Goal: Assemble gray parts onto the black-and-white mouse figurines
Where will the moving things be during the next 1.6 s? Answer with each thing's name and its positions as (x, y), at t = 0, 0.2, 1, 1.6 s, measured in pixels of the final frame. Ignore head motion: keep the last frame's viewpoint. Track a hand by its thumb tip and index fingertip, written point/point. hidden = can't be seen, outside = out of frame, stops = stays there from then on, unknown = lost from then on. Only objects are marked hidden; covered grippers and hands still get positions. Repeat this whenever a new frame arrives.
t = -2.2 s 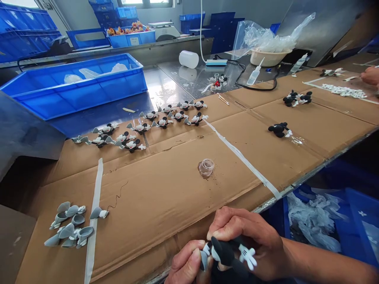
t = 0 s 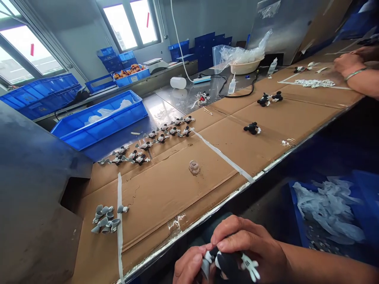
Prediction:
black-and-white mouse figurine with gray part: (228, 264) (230, 268) outside outside
right hand: (227, 268)/(219, 253) (225, 275)/(221, 256) outside/(182, 281) outside

